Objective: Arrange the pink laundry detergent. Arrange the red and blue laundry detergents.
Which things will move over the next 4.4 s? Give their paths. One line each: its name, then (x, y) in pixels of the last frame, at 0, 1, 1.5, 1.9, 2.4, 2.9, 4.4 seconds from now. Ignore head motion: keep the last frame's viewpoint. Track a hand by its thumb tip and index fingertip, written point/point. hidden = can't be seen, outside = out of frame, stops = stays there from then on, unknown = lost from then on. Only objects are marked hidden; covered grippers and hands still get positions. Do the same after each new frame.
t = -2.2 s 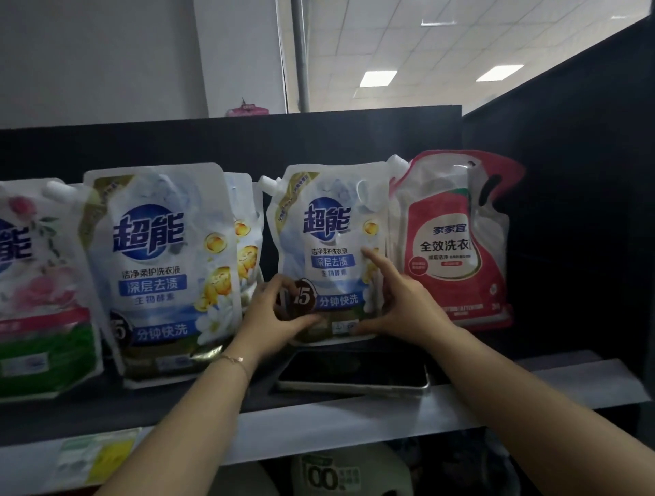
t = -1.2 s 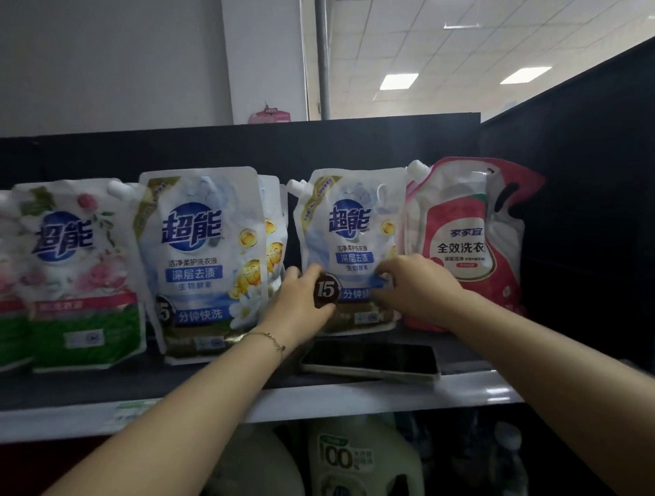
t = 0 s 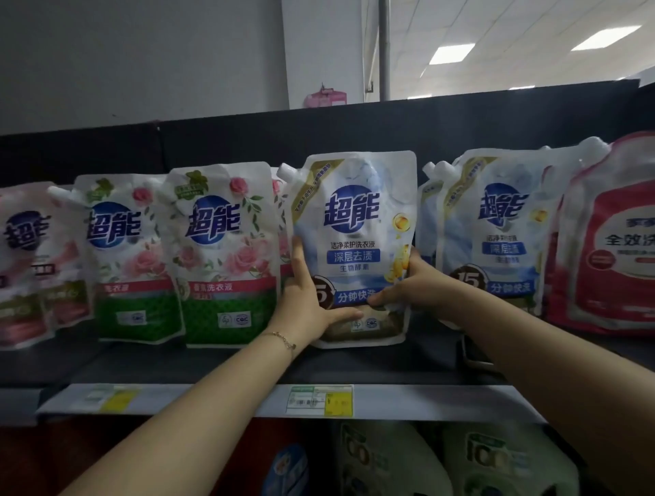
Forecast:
rose-print green and white detergent pouch: (223, 254) (223, 254) (236, 250) (254, 250) (279, 251) stops
rose-print green and white detergent pouch: (128, 258) (128, 258) (128, 258) (128, 258) (128, 258) (141, 256) (168, 254)
left hand: (363, 312)/(295, 235) (251, 307)/(241, 301) (231, 318)/(183, 248) (246, 316)/(196, 246) (191, 317)/(191, 282) (145, 318)/(94, 277) outside/(2, 324)
right hand: (369, 306)/(385, 249) (311, 315)/(317, 303) (222, 339)/(241, 252) (264, 322)/(252, 248) (181, 320)/(191, 296) (142, 326)/(143, 276) (3, 341)/(30, 326)

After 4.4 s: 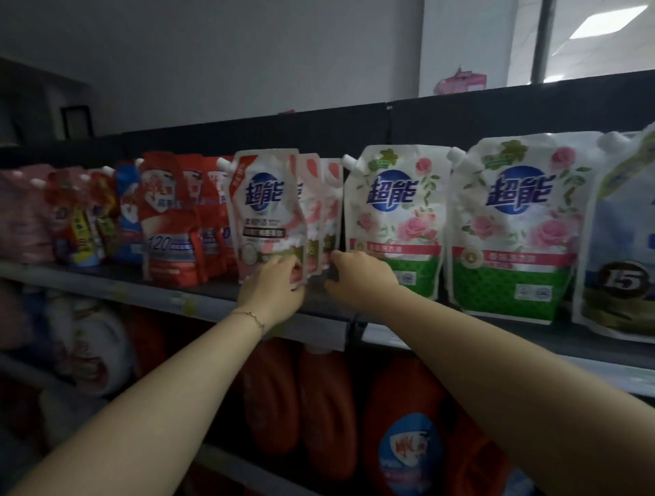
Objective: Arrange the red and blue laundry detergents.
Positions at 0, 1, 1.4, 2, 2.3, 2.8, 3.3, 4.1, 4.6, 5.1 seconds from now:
red Diao detergent pouch: (169, 220) (169, 220) (169, 220) (169, 220) (174, 216) (185, 214) (197, 215) (210, 219) stops
left hand: (305, 281)/(301, 266) (256, 266)/(260, 224) (243, 267)/(240, 239) (160, 264)/(157, 249) (145, 265)/(145, 237) (146, 265)/(165, 226) (160, 261)/(171, 226) (119, 262)/(124, 243) (133, 255)/(128, 224) (135, 256)/(132, 226)
right hand: (324, 279)/(333, 270) (273, 269)/(253, 224) (244, 264)/(247, 241) (195, 275)/(193, 266) (171, 267)/(153, 250) (178, 264)/(139, 239) (189, 270)/(153, 232) (116, 266)/(117, 247) (125, 262)/(136, 230) (128, 260)/(142, 232)

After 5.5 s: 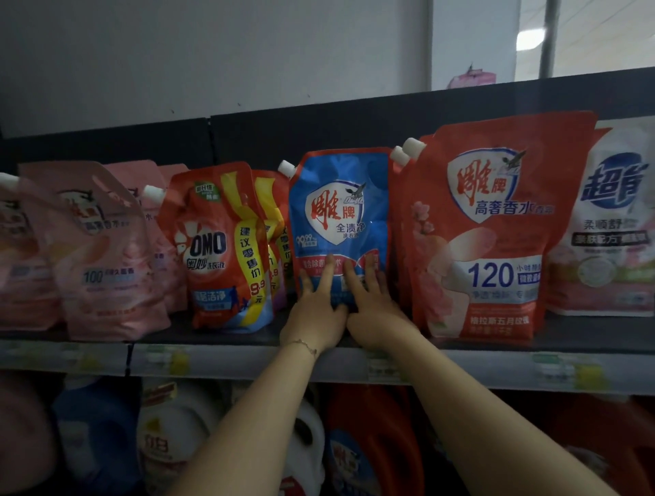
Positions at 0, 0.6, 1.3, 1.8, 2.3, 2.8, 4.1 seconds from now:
red OMO detergent pouch: (217, 246) (217, 246) (217, 238) (234, 244) (228, 245) (235, 246) (235, 246)
left hand: (343, 301)/(330, 252) (338, 299)/(336, 287) (218, 304)/(191, 244) (235, 313)/(201, 219) (224, 328)/(202, 234) (94, 312)/(88, 283) (91, 318)/(85, 251)
right hand: (348, 311)/(346, 258) (347, 300)/(345, 290) (232, 312)/(202, 259) (233, 307)/(210, 228) (232, 300)/(198, 230) (149, 315)/(142, 283) (137, 297)/(118, 248)

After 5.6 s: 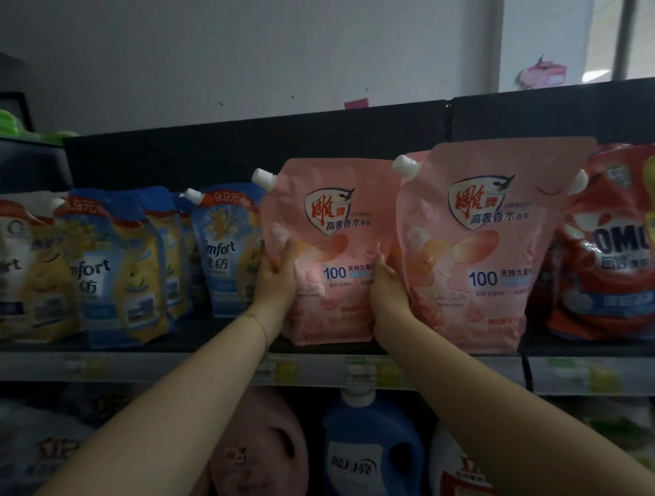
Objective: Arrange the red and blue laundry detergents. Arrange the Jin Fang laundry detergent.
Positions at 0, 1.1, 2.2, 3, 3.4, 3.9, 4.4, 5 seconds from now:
pink Diao detergent pouch: (330, 251) (334, 249) (343, 246) (352, 242) (367, 241) stops
left hand: (291, 238)/(278, 238) (271, 228)/(284, 245) (336, 326)/(286, 240) (295, 304)/(276, 252) (227, 289)/(221, 285) (232, 293)/(201, 278) (224, 294)/(222, 285) (225, 294)/(222, 295)
right hand: (382, 249)/(354, 263) (392, 246)/(377, 259) (317, 262)/(329, 209) (280, 271)/(269, 235) (222, 299)/(231, 271) (231, 294)/(244, 256) (232, 295)/(252, 259) (229, 303)/(239, 291)

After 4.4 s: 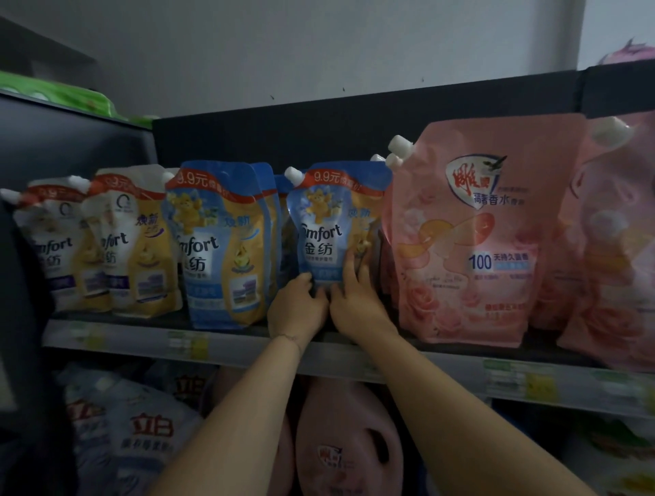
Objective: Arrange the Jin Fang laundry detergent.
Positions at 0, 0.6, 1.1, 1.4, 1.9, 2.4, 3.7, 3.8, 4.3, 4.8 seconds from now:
blue Comfort pouch: (219, 245) (219, 245) (219, 245) (219, 245) (222, 241) (226, 239) (233, 241) stops
white and yellow Comfort pouch: (133, 241) (133, 241) (133, 241) (133, 241) (133, 241) (133, 241) (123, 239) (130, 238) (157, 239) (152, 237)
left hand: (322, 281)/(315, 271) (326, 280)/(321, 282) (207, 328)/(188, 301) (202, 317)/(175, 260) (211, 311)/(183, 225) (217, 307)/(187, 225) (77, 224)/(86, 223) (85, 222)/(96, 225) (122, 220)/(121, 224) (73, 232)/(37, 203)
right hand: (333, 282)/(353, 245) (336, 290)/(343, 279) (283, 309)/(278, 290) (221, 317)/(205, 262) (217, 309)/(194, 224) (228, 302)/(197, 220) (107, 279)/(98, 249) (96, 282)/(83, 243) (125, 281)/(119, 242) (92, 297)/(76, 257)

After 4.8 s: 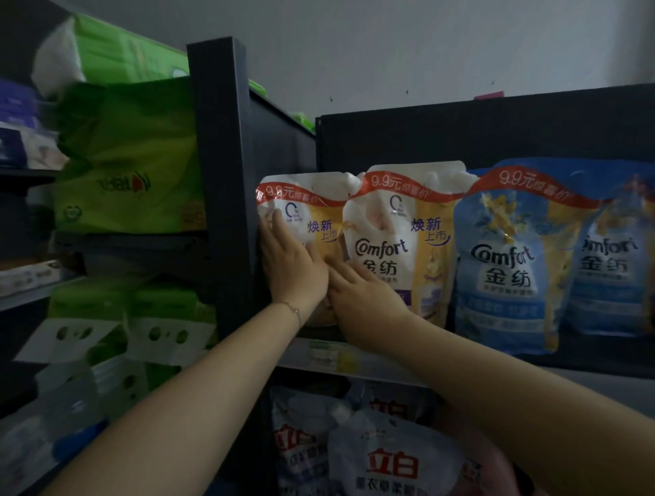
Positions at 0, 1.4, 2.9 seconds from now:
left hand: (310, 237)/(275, 204) (355, 259)/(329, 217) (521, 328)/(515, 241)
right hand: (331, 312)/(310, 265) (362, 301)/(378, 235) (506, 326)/(537, 254)

